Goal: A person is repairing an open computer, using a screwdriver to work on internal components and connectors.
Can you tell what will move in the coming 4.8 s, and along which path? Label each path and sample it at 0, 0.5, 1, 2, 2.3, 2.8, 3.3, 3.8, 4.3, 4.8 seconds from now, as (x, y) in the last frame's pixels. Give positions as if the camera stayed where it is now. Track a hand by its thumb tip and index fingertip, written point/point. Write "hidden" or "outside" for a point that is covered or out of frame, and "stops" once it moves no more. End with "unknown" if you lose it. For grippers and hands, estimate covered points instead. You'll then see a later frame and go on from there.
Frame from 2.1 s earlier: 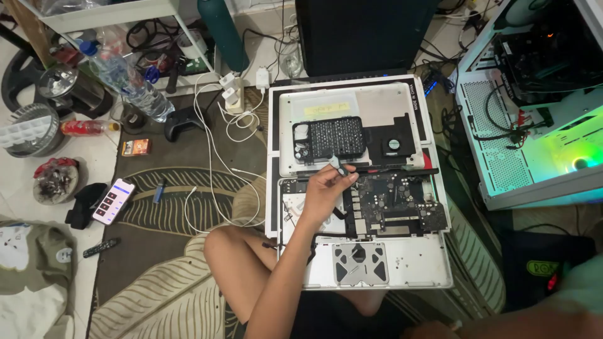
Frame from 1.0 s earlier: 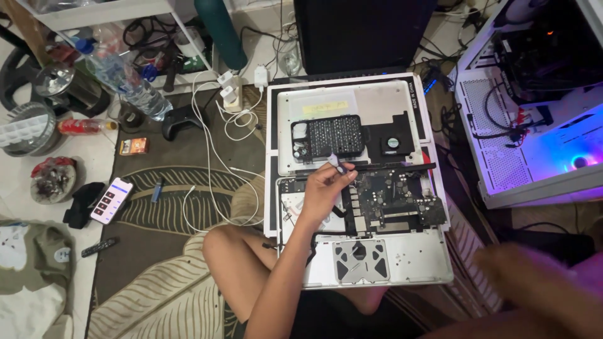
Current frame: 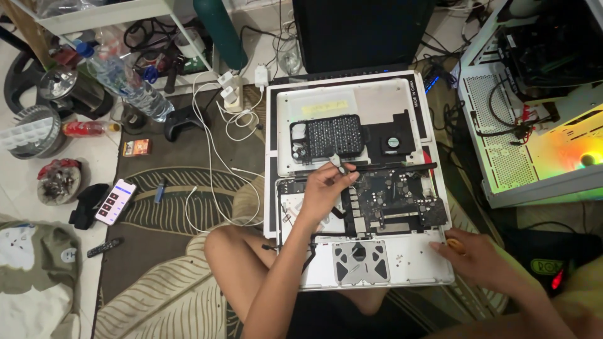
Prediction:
small orange-handled brush: (454, 244) (451, 232) (451, 236) (418, 178) (403, 179) (396, 185) (395, 187) (390, 193) (390, 197) (394, 186)
left hand: (356, 178)/(356, 172) (352, 176)/(355, 170) (355, 176)/(357, 168) (353, 176)/(351, 176) (356, 176)/(352, 180) (357, 178)/(355, 177) (357, 175)/(355, 173) (357, 177)/(352, 183) (356, 175)/(355, 176) (356, 176)/(354, 183)
right hand: (440, 249)/(448, 252) (438, 241)/(448, 233) (434, 244)/(445, 235) (422, 183)/(414, 173) (412, 186)/(402, 180) (408, 191)/(396, 186) (403, 194)/(394, 188) (399, 195)/(389, 192) (396, 199)/(386, 197) (399, 190)/(390, 191)

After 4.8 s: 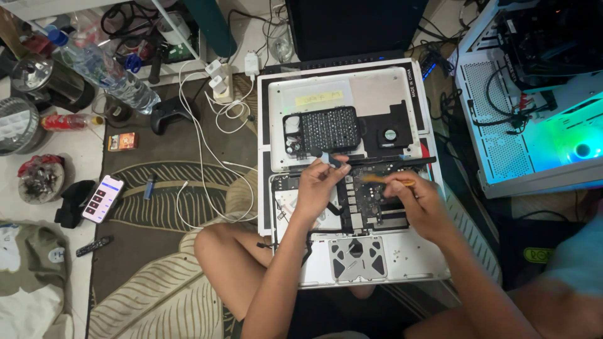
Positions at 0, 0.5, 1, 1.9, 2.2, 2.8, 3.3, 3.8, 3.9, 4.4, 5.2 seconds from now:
small orange-handled brush: (388, 180) (384, 181) (384, 179) (383, 193) (384, 184) (385, 190) (380, 199) (379, 198) (380, 198) (383, 205) (381, 202)
left hand: (349, 170)/(346, 178) (350, 171)/(349, 175) (350, 173)/(348, 172) (349, 175)/(345, 165) (348, 175)/(344, 166) (350, 179)/(347, 171) (352, 180)/(348, 176) (353, 179)/(343, 186) (352, 179)/(342, 187) (352, 179)/(347, 177) (352, 178)/(345, 181)
right hand: (393, 184)/(384, 184) (390, 184)/(380, 184) (390, 184)/(380, 182) (391, 185)/(382, 192) (389, 184)/(381, 186) (389, 187)/(383, 197) (383, 196)/(376, 201) (383, 199)/(377, 206) stops

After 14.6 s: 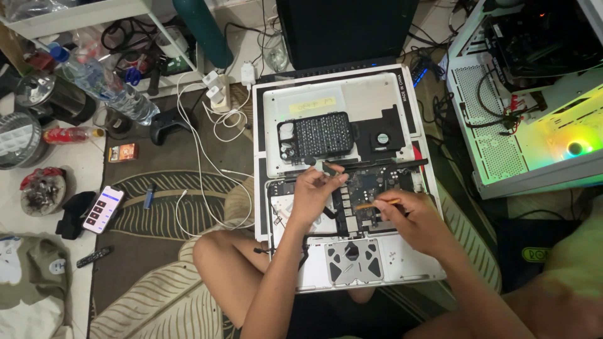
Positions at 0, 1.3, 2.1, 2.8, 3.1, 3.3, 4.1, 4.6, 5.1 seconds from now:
right hand: (380, 206)/(376, 215) (380, 204)/(374, 209) (377, 207)/(371, 210) (379, 208)/(374, 213) (380, 205)/(376, 210) (379, 206)/(374, 211) (378, 205)/(373, 206) stops

